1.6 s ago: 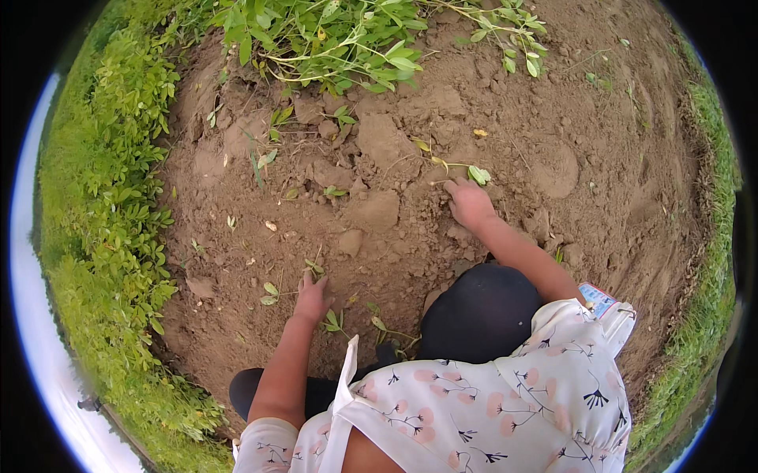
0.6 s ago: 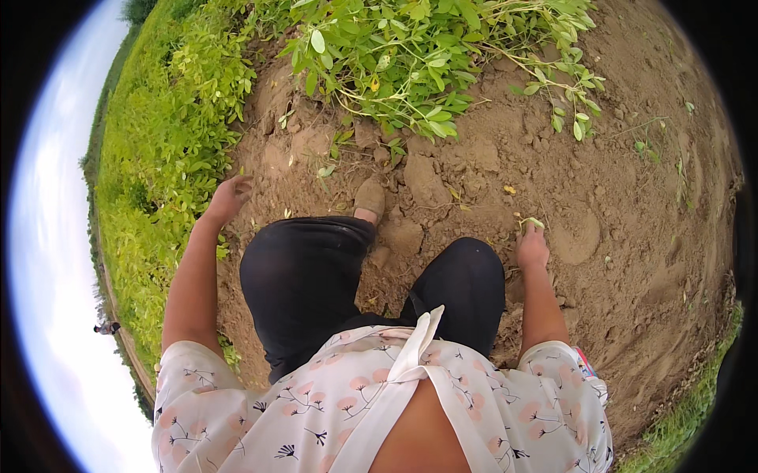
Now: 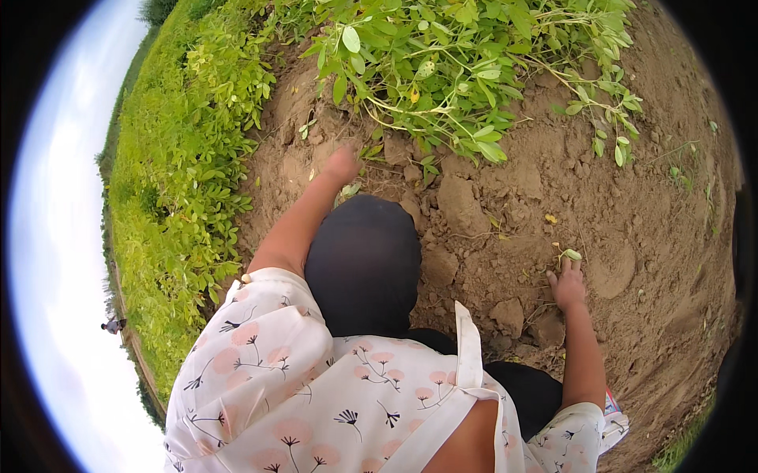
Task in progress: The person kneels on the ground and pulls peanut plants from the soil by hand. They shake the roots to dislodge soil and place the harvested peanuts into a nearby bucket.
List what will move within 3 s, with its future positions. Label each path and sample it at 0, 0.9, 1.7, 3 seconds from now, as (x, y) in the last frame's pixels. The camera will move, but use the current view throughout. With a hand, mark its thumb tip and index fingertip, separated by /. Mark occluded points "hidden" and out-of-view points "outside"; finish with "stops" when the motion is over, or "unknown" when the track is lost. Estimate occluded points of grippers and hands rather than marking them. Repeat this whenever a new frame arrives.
bunch of leafy peanut plants with pods: (420, 83) (429, 65) (443, 51) (524, 85)
left hand: (360, 166)/(354, 149) (399, 100)/(387, 66) (385, 71)/(379, 57) (493, 105)/(508, 103)
right hand: (550, 276)/(565, 256) (550, 292)/(565, 276) (560, 276)/(573, 273) (552, 133)/(550, 139)

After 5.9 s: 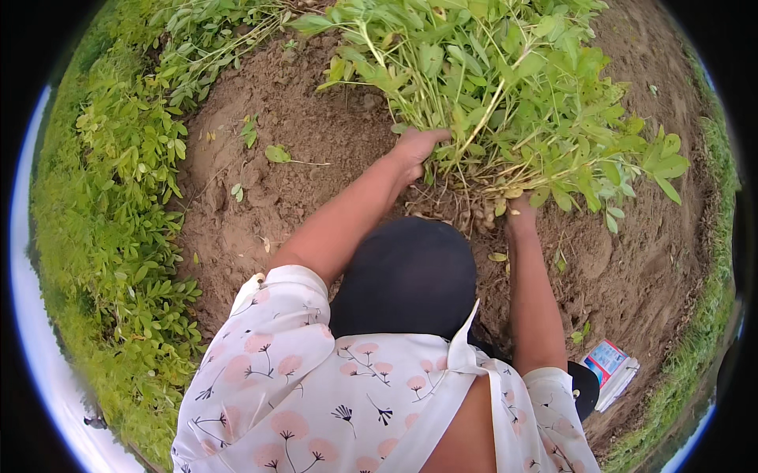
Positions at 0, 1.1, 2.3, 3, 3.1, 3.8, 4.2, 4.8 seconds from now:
bunch of leafy peanut plants with pods: (491, 118) (485, 119) (559, 149) (550, 152) (548, 162) (688, 208) (731, 298) (600, 407)
left hand: (424, 118)/(409, 118) (472, 122)/(472, 126) (287, 180)/(242, 159) (460, 173)/(453, 134) (488, 183)/(486, 137) (568, 23)/(543, 14) (672, 249)/(671, 221) (610, 291)/(610, 274)
right hand: (521, 186)/(531, 179) (465, 171)/(506, 142) (556, 212)/(559, 207) (532, 200)/(534, 194) (530, 195)/(530, 188) (633, 200)/(603, 185) (702, 308)/(699, 284) (590, 429)/(588, 423)

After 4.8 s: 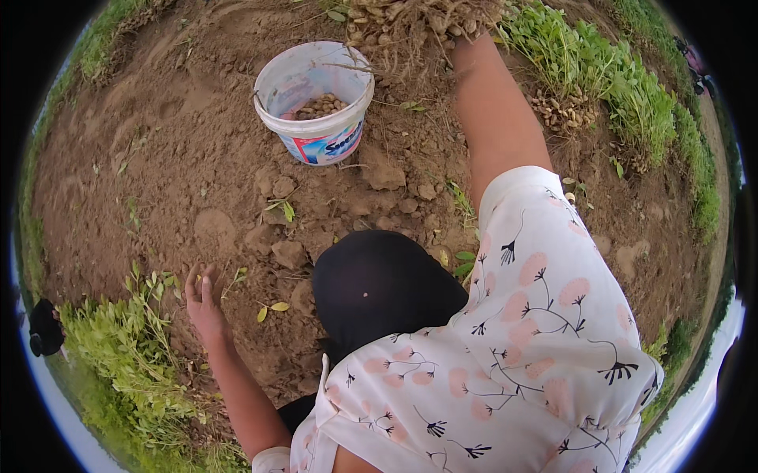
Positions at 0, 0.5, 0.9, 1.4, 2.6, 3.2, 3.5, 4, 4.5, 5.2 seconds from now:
bunch of leafy peanut plants with pods: (420, 14) (438, 68) (451, 32) (317, 123) stops
left hand: (205, 276)/(200, 265) (248, 278)/(244, 270) (277, 289)/(272, 282) (307, 315)/(291, 305) (287, 335)/(254, 337) (275, 336)/(241, 338) (276, 339)/(248, 345) (280, 343)/(270, 351) (285, 338)/(270, 348) (298, 335)/(279, 338)
right hand: (456, 22)/(450, 26) (481, 91)/(480, 94) (530, 74)/(530, 78) (393, 68)/(400, 77) (239, 152)/(246, 139) (236, 304)/(217, 291) (275, 307)/(259, 317) (218, 291)/(204, 284) (276, 317)/(263, 323) (270, 274)/(256, 263)

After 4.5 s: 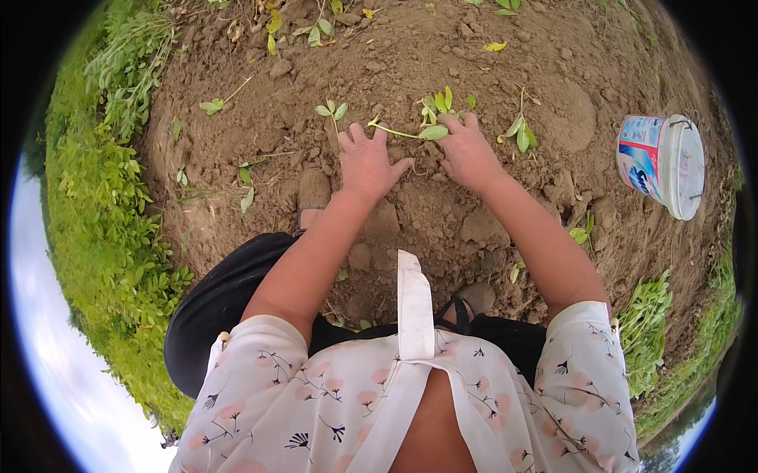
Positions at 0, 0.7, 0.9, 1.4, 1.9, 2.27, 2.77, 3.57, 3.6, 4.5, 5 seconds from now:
left hand: (400, 158)/(379, 128) (407, 180)/(399, 148) (451, 240)/(463, 208) (412, 140)/(407, 95) (409, 171)/(416, 130) (373, 233)/(393, 205) (342, 120)/(345, 102) (426, 41)/(420, 9) (408, 37)/(403, 6) (313, 159)/(324, 120) (316, 142)/(323, 122)
right hand: (443, 158)/(433, 133) (498, 159)/(510, 139) (480, 224)/(484, 189) (537, 193)/(549, 158) (449, 203)/(453, 166) (425, 250)/(408, 234) (484, 163)/(488, 140) (475, 165)/(484, 139) (475, 167)/(484, 140) (401, 129)/(410, 85) (389, 134)/(382, 105)

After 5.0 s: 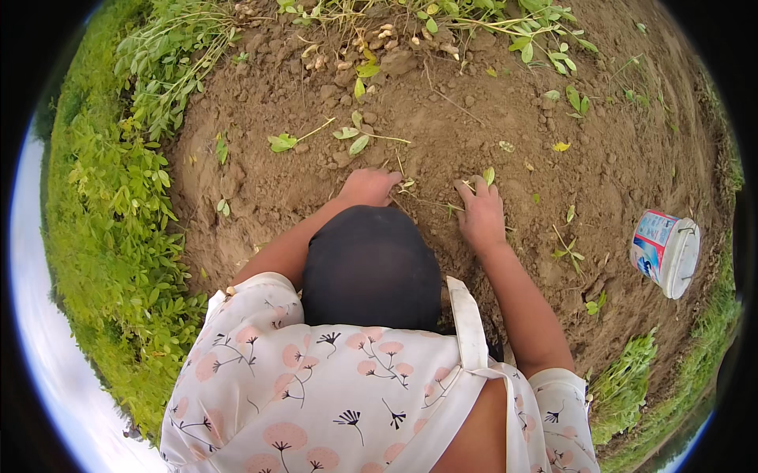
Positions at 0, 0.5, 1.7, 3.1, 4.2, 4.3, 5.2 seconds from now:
left hand: (383, 202)/(393, 183) (373, 185)/(395, 159) (274, 203)/(250, 183) (330, 283)/(309, 240) (320, 177)/(319, 170) (313, 130)/(309, 127) (289, 106)/(271, 89)
right hand: (461, 212)/(459, 184) (473, 227)/(472, 208) (480, 229)/(484, 205) (490, 232)/(491, 206) (490, 230)/(494, 210) (493, 234)/(495, 212) (484, 232)/(483, 207)

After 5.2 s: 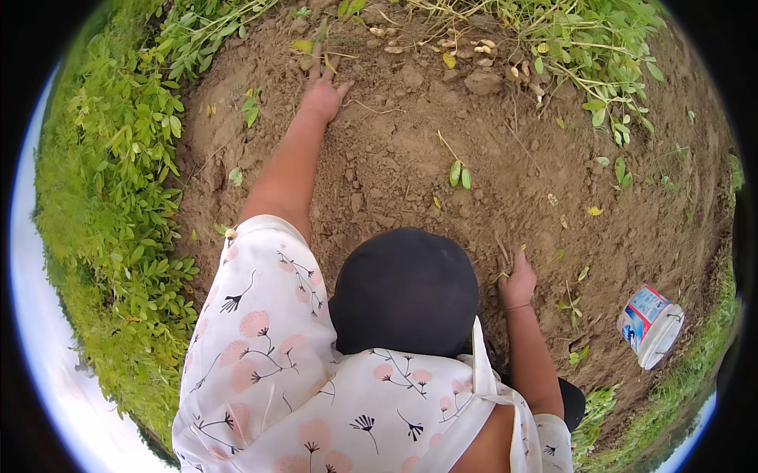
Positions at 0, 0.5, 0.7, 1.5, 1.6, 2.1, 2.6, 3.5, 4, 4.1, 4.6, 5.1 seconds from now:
left hand: (339, 81)/(325, 56) (367, 130)/(370, 101) (423, 200)/(438, 182) (355, 221)/(355, 194) (370, 223)/(374, 193) (388, 209)/(394, 188) (263, 150)/(244, 139) (437, 219)/(453, 203) (405, 89)/(403, 61) (414, 77)/(412, 48) (404, 71)/(397, 53) (380, 133)/(377, 103)
right hand: (499, 266)/(506, 244) (502, 270)/(508, 247) (504, 267)/(511, 244) (435, 234)/(435, 214) (439, 225)/(438, 202) (449, 223)/(446, 202) (464, 261)/(480, 231) (463, 259)/(481, 228) (463, 262)/(481, 233) (463, 262)/(480, 234) (463, 263)/(480, 234) (487, 255)/(486, 230)

